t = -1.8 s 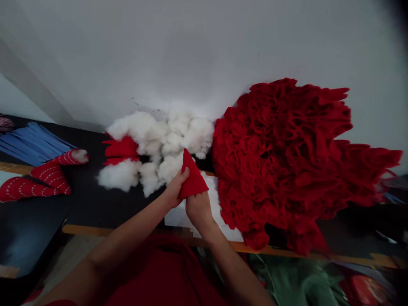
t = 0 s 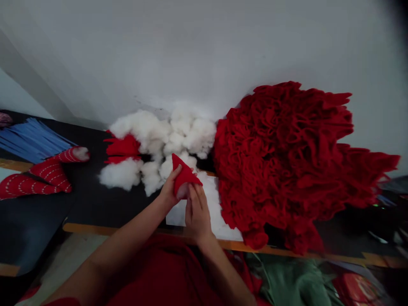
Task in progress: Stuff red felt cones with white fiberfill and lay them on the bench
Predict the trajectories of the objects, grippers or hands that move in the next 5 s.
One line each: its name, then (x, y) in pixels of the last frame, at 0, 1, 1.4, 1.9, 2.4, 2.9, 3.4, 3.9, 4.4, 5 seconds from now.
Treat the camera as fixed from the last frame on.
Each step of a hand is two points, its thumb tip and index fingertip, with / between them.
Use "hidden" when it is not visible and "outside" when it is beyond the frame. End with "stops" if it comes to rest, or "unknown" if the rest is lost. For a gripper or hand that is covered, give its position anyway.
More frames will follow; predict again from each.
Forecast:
plain red felt cone: (184, 176) (193, 180) (193, 180) (186, 172) (173, 175) (195, 179) (197, 175) (201, 170) stops
left hand: (183, 167)/(190, 168) (190, 175)/(192, 167) (190, 178)/(197, 179) (182, 171)/(186, 171) (169, 170)/(171, 169) (196, 176)/(198, 175) (192, 167)/(198, 169) (207, 173)/(205, 172) stops
right hand: (189, 200)/(186, 184) (194, 198)/(189, 183) (192, 200)/(184, 188) (192, 198)/(186, 188) (203, 179)/(203, 172) (199, 179)/(198, 177) (230, 179)/(230, 178) (211, 183)/(206, 179) (208, 184)/(204, 177) (206, 190)/(199, 181)

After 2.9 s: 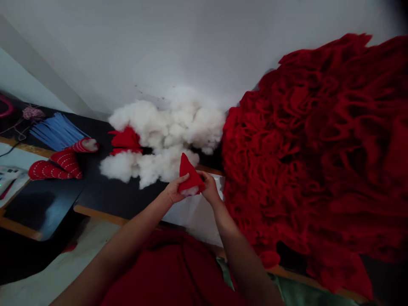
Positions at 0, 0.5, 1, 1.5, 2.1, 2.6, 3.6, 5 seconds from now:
plain red felt cone: (189, 178) (191, 173) (191, 170) (190, 170) (191, 173) (186, 173) (189, 176) (182, 172)
left hand: (189, 175)/(193, 174) (185, 165)/(193, 167) (195, 174)/(197, 171) (190, 170)/(195, 170) (190, 174)/(194, 172) (184, 168)/(189, 168) (185, 171)/(192, 172) (181, 170)/(187, 170)
right hand: (195, 178)/(194, 175) (226, 184)/(228, 181) (201, 185)/(197, 180) (198, 187)/(195, 178) (195, 192)/(188, 182) (201, 191)/(195, 181) (200, 190)/(193, 185) (190, 195)/(185, 180)

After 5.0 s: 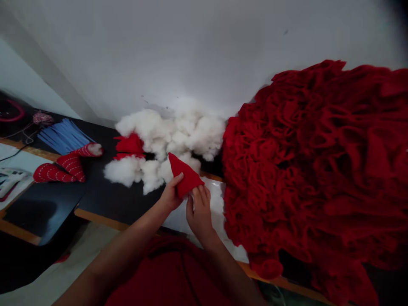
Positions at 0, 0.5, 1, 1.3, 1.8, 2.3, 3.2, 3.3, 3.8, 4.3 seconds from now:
plain red felt cone: (185, 176) (185, 178) (185, 179) (188, 181) (197, 179) (194, 180) (196, 183) (195, 181) (191, 181) (188, 178)
left hand: (184, 174)/(190, 174) (181, 173)/(191, 175) (183, 173)/(192, 178) (184, 176)/(192, 178) (196, 191)/(188, 168) (193, 190)/(190, 170) (190, 189)/(192, 182) (189, 187)/(190, 180) (183, 170)/(194, 174) (187, 176)/(191, 166)
right hand: (193, 198)/(188, 183) (191, 200)/(183, 189) (195, 197)/(187, 190) (199, 191)/(204, 181) (207, 188)/(210, 181) (197, 191)/(202, 182) (200, 189)/(202, 182) (202, 188)/(204, 181) (205, 188)/(205, 180) (186, 196)/(184, 181)

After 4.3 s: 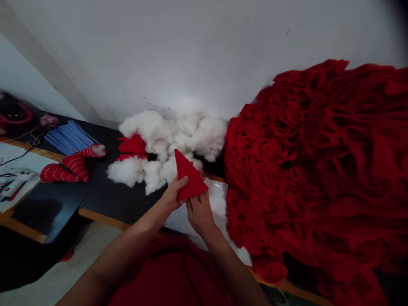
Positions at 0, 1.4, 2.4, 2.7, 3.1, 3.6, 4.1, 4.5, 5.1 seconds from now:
left hand: (188, 176)/(193, 167) (195, 181)/(195, 174) (184, 174)/(192, 175) (185, 175)/(191, 173) (184, 174)/(189, 174) (177, 171)/(188, 175) (175, 171)/(187, 176) (176, 173)/(188, 174) (170, 172)/(186, 175)
right hand: (188, 197)/(186, 181) (189, 197)/(185, 182) (191, 203)/(187, 185) (191, 206)/(185, 190) (193, 204)/(188, 190) (186, 202)/(181, 192) (181, 205)/(175, 196) (187, 200)/(183, 187) (183, 201)/(175, 191)

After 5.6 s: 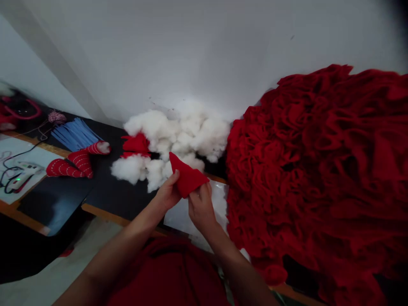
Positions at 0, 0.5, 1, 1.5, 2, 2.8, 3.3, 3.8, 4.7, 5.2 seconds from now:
left hand: (181, 171)/(188, 170) (177, 168)/(188, 168) (181, 172)/(189, 170) (181, 172)/(190, 174) (185, 173)/(193, 177) (183, 173)/(189, 169) (182, 173)/(197, 179) (184, 172)/(197, 177) (177, 167)/(188, 173) (178, 171)/(193, 174)
right hand: (192, 193)/(184, 181) (188, 202)/(180, 190) (185, 200)/(183, 180) (189, 203)/(180, 189) (188, 202)/(182, 192) (185, 206)/(180, 187) (179, 208)/(182, 187) (182, 206)/(189, 184) (193, 197)/(190, 183) (188, 199)/(179, 189)

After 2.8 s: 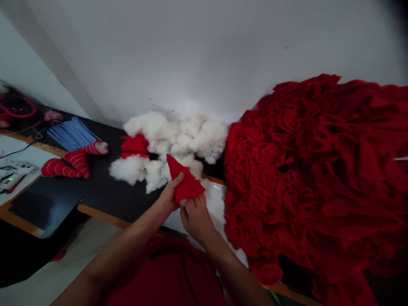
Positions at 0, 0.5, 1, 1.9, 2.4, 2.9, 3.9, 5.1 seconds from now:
plain red felt cone: (184, 182) (187, 183) (190, 183) (184, 181) (184, 180) (180, 183) (187, 179) (198, 173)
left hand: (183, 174)/(189, 170) (182, 173)/(197, 179) (184, 173)/(196, 177) (177, 168)/(187, 173) (177, 171)/(192, 175) (172, 171)/(182, 173) (187, 182)/(196, 176) (195, 167)/(203, 168)
right hand: (184, 206)/(180, 187) (178, 208)/(182, 187) (182, 205)/(189, 184) (193, 197)/(190, 183) (187, 199)/(179, 189) (198, 197)/(194, 186) (199, 179)/(198, 178) (211, 183)/(208, 176)

